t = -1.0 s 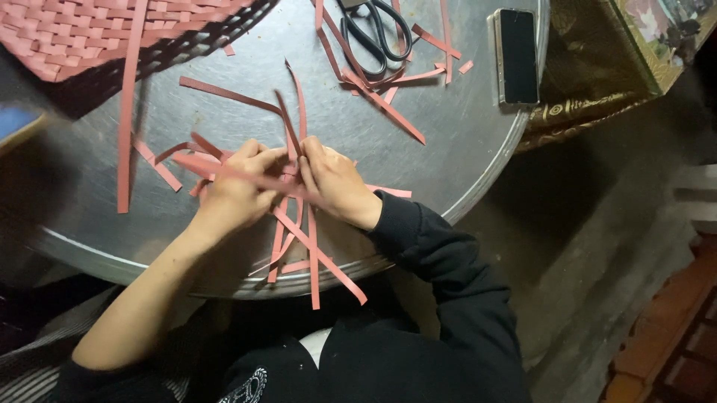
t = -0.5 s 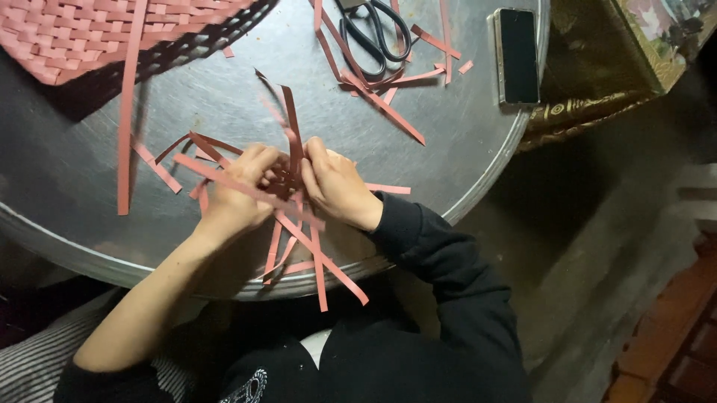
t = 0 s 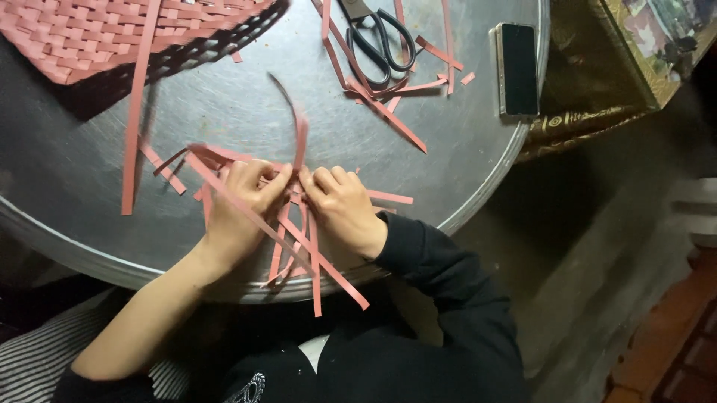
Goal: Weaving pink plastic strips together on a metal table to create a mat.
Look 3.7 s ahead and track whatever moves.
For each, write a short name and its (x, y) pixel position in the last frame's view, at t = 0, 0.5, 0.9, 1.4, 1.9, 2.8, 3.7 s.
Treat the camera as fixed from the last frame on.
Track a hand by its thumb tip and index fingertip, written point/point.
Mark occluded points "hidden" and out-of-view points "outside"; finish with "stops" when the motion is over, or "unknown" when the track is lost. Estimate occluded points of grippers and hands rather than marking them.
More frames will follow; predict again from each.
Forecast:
left hand: (284, 192)/(289, 170) (288, 184)/(290, 172) (286, 191)/(291, 173) (290, 196)/(283, 179) (293, 207)/(286, 193) (297, 220)/(293, 197) (284, 214)/(286, 210)
right hand: (308, 191)/(304, 174) (297, 200)/(305, 166) (303, 198)/(297, 161) (306, 201)/(298, 165) (317, 191)/(299, 167) (318, 203)/(299, 164) (307, 201)/(298, 167)

